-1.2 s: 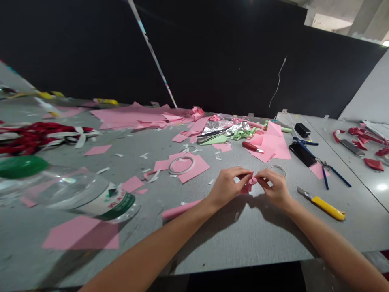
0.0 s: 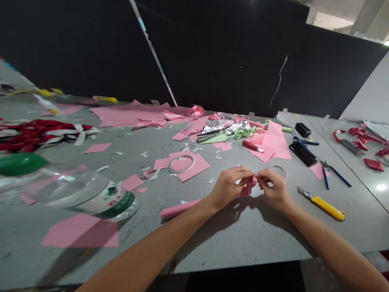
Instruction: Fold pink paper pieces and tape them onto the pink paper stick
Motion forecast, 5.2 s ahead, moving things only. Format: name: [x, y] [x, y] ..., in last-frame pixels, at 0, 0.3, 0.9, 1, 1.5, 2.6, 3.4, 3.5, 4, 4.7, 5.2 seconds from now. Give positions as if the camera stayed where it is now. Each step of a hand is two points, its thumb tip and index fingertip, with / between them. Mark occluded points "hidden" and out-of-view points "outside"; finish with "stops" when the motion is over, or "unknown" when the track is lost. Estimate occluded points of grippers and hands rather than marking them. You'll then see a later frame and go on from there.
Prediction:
pink paper stick with ribbon bow: [190, 205] [190, 205] [189, 205] [189, 205] [189, 205] [189, 206] [189, 206] [189, 205] [189, 206] [240, 195] [247, 180]
left hand: [254, 178]/[257, 178] [252, 175]/[256, 177] [255, 178]/[258, 178] [255, 178]/[258, 179] [253, 176]/[256, 178] [253, 179]/[258, 180] [253, 179]/[254, 183] [253, 178]/[256, 182] [254, 181]/[255, 184] [248, 174]/[248, 181] [249, 183]/[250, 180]
right hand: [258, 179]/[254, 181] [257, 180]/[253, 183] [258, 179]/[254, 181] [258, 179]/[254, 181] [257, 181]/[253, 183] [259, 177]/[256, 177] [257, 179]/[254, 183] [259, 178]/[256, 183] [254, 182]/[247, 180] [265, 173]/[258, 175] [268, 164]/[264, 157]

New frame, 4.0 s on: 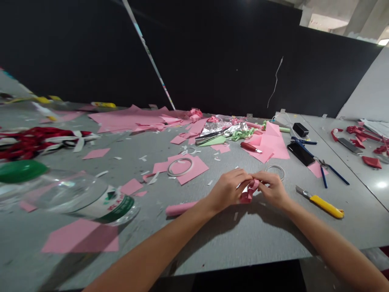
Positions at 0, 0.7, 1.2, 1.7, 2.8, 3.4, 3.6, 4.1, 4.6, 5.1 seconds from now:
pink paper stick with ribbon bow: [188, 208] [239, 196] [246, 180] [238, 165] [209, 164] [212, 163] [211, 166] [206, 167] [199, 162] [186, 166]
left hand: [252, 181]/[253, 185] [247, 174]/[247, 182] [248, 184]/[249, 181] [235, 165]/[236, 165] [237, 169]/[243, 167] [238, 171]/[243, 170] [239, 171]/[243, 169] [238, 171]/[237, 168] [231, 168]/[234, 165] [215, 164]/[221, 158]
right hand: [252, 182]/[246, 181] [264, 174]/[256, 176] [266, 164]/[262, 158] [268, 169]/[263, 161] [253, 177]/[252, 166] [252, 181]/[251, 176] [251, 182]/[249, 170] [257, 176]/[255, 158] [269, 164]/[266, 158] [269, 167]/[264, 163]

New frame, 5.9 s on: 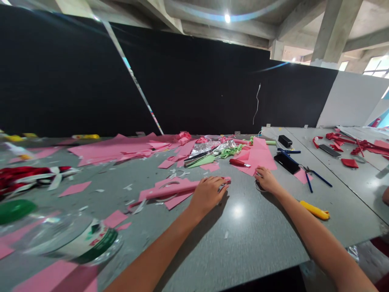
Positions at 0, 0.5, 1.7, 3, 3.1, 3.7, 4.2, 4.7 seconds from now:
small folded pink paper piece: hidden hidden [243, 187] [240, 201] [241, 203] stops
left hand: [228, 185]/[229, 183] [230, 187]/[231, 186] [243, 195]/[244, 190] [240, 189]/[240, 196] stops
right hand: [255, 175]/[253, 170] [265, 165]/[264, 165] [243, 184]/[240, 186] [235, 197]/[234, 198] [234, 198]/[233, 198] [234, 199]/[233, 200] [240, 189]/[236, 194] [241, 187]/[240, 194]

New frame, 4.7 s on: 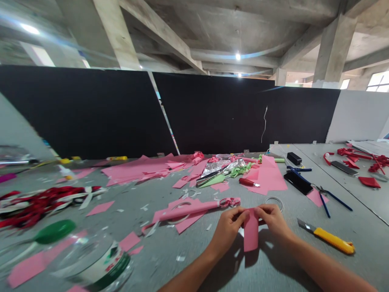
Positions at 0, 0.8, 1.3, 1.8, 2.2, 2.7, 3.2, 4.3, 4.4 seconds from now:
small folded pink paper piece: [251, 230] [248, 224] [248, 219] [246, 214] [244, 211] [244, 209] [246, 205] [250, 214] [248, 219]
left hand: [251, 211]/[251, 219] [246, 206]/[246, 217] [244, 204]/[241, 216] [241, 200]/[241, 209] [239, 198]/[238, 207] [238, 196]/[239, 204] [245, 203]/[241, 218] [249, 208]/[248, 216] [249, 209]/[248, 212]
right hand: [252, 209]/[251, 217] [249, 214]/[247, 224] [249, 213]/[251, 226] [248, 215]/[251, 228] [247, 216]/[248, 225] [248, 218]/[249, 228] [250, 214]/[251, 224] [250, 215]/[254, 226] [249, 220]/[254, 231]

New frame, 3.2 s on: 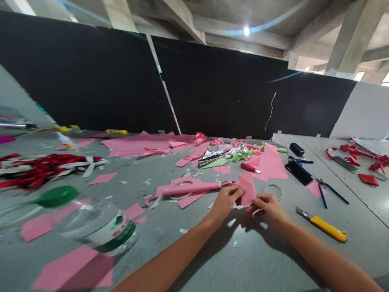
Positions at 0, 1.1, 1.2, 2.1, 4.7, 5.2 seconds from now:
small folded pink paper piece: [247, 190] [250, 198] [248, 203] [244, 204] [252, 213] [251, 213]
left hand: [247, 187]/[241, 201] [250, 193]/[248, 200] [250, 194]/[248, 196] unknown
right hand: [251, 198]/[251, 207] [251, 199]/[253, 209] [249, 203]/[253, 214] stops

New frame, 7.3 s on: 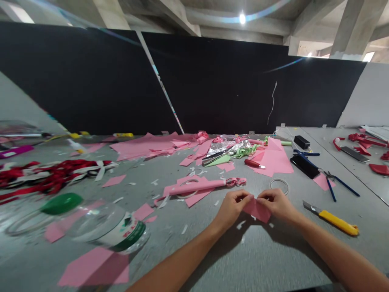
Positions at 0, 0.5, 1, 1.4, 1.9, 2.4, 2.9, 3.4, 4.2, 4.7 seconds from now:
small folded pink paper piece: [257, 209] [248, 199] [250, 200] [259, 191] [258, 195] [253, 192] [255, 191] [258, 198] [256, 195] [255, 196]
left hand: [254, 195]/[253, 203] [243, 183]/[242, 191] [244, 185]/[243, 191] [254, 196]/[256, 193] [258, 201]/[259, 193] [253, 193]/[253, 198] [259, 199]/[256, 201] [255, 196]/[251, 200] [251, 194]/[252, 190] [248, 188]/[249, 186]
right hand: [257, 200]/[254, 205] [260, 197]/[258, 202] [259, 194]/[256, 187] [262, 189]/[261, 191] [260, 193]/[257, 190] [260, 191]/[260, 188] [252, 199]/[250, 190] [259, 197]/[258, 193] [262, 196]/[257, 192] [267, 197]/[258, 194]

